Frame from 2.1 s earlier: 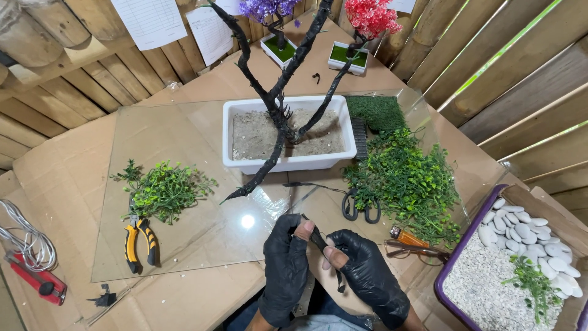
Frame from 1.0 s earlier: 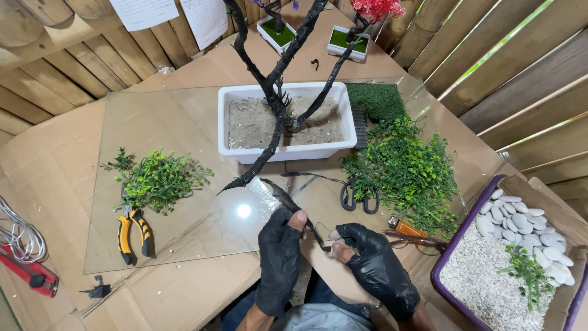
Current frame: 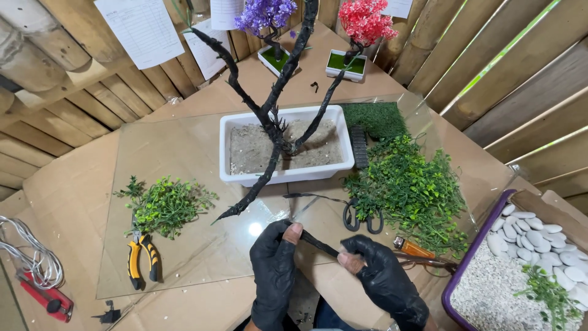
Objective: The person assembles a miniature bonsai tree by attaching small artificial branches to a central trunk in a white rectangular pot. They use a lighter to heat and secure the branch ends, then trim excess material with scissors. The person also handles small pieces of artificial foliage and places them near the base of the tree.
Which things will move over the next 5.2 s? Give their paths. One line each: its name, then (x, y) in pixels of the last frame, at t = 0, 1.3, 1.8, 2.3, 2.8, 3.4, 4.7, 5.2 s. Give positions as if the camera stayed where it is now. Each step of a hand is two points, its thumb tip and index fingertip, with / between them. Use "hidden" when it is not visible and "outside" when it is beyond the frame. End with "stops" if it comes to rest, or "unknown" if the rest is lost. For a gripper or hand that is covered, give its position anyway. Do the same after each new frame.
black tape strip: (317, 243) (324, 162) (310, 133) (298, 134) hidden hidden hidden hidden
left hand: (298, 227)/(300, 235) (347, 259)/(353, 260) (266, 209)/(262, 185) (243, 154)/(248, 146) (282, 138)/(286, 123) (284, 137)/(283, 131) (274, 147)/(277, 129) (272, 150)/(280, 131)
right hand: (341, 254)/(339, 250) (327, 165)/(334, 160) (319, 135)/(314, 148) (304, 132)/(302, 137) (287, 140)/(297, 137) (285, 144)/(289, 137) (284, 181)/(270, 168) (258, 191)/(254, 195)

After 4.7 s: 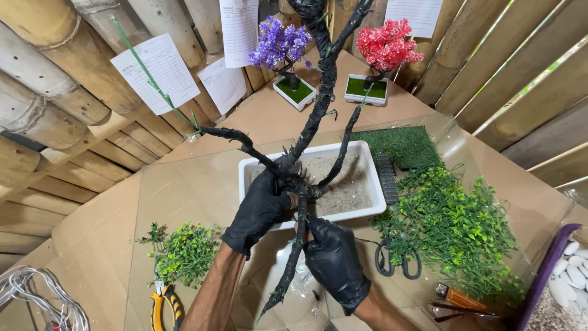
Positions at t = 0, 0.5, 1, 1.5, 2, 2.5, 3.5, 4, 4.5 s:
left hand: (297, 196)/(300, 174) (296, 197)/(303, 175) (301, 202)/(285, 149) (296, 200)/(298, 177) (296, 196)/(291, 186) (295, 198)/(282, 196) (287, 194)/(290, 175) (300, 185)/(288, 151) (299, 182)/(297, 150)
right hand: (311, 233)/(295, 219) (283, 244)/(279, 248) (271, 238)/(286, 215) (265, 231)/(271, 224) (268, 226)/(283, 199) (267, 228)/(281, 201) (274, 232)/(277, 211) (342, 200)/(336, 195) (326, 168)/(312, 163)

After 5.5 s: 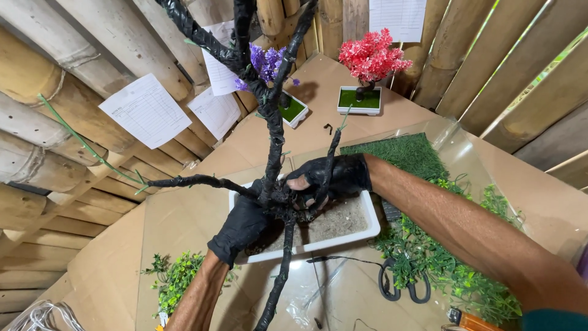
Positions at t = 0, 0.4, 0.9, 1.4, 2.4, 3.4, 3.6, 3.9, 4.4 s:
left hand: (272, 202)/(284, 186) (281, 190)/(286, 183) (280, 198)/(283, 195) (290, 200)/(275, 201) (295, 202)/(292, 192) (292, 206)/(286, 204) (290, 206)/(286, 198) (287, 208)/(293, 195) (282, 205)/(288, 182)
right hand: (287, 186)/(281, 202) (288, 178)/(296, 193) (288, 188)/(297, 189) (288, 187)/(289, 196) (304, 183)/(301, 186) (330, 200)/(335, 188) (329, 215)/(327, 200) (307, 219)/(309, 206) (313, 214)/(320, 207)

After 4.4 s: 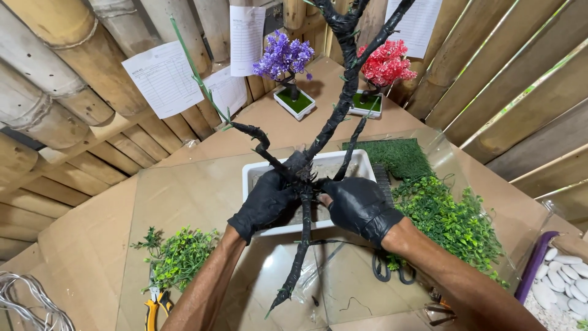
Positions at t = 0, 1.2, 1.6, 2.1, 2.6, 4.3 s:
left hand: (307, 182)/(314, 161) (319, 200)/(303, 187) (321, 198)/(302, 188) (310, 200)/(306, 187) (307, 200)/(305, 191) (326, 199)/(321, 181)

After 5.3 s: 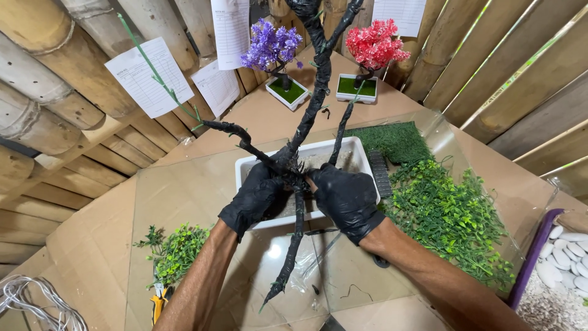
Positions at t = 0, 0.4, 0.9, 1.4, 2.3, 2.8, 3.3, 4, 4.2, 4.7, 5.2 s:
left hand: (304, 176)/(305, 160) (302, 176)/(305, 169) (300, 179)/(302, 175) (301, 174)/(299, 175) (309, 178)/(310, 170) (305, 186)/(298, 174) (303, 182)/(300, 173) (296, 180)/(297, 174) (297, 176)/(293, 172) (293, 177)/(292, 177) (313, 187)/(310, 181)
right hand: (309, 184)/(315, 184) (323, 191)/(325, 190) (326, 199)/(322, 187) (320, 204)/(312, 186) (313, 209)/(310, 177) (312, 210)/(313, 175) (314, 192)/(313, 182) (309, 185)/(314, 180) (314, 186)/(313, 179) (317, 185)/(315, 179) (313, 187)/(309, 184)

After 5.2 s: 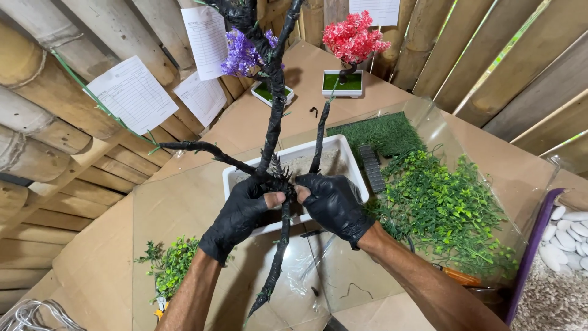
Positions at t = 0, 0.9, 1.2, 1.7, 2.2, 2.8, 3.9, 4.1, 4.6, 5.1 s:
left hand: (294, 190)/(292, 184) (301, 180)/(285, 180) (296, 183)/(286, 181) (290, 192)/(293, 188) (292, 190)/(290, 187) (278, 186)/(285, 189) (293, 188)/(291, 186) (288, 190)/(287, 188) (279, 189)/(283, 188) (274, 189)/(278, 189)
right hand: (298, 189)/(295, 185) (296, 182)/(292, 186) (294, 184)/(292, 187) (293, 186)/(291, 185) (309, 183)/(309, 170) (298, 181)/(303, 178) (284, 192)/(291, 179) (284, 193)/(291, 180) (278, 195)/(283, 188) (274, 196)/(278, 193)

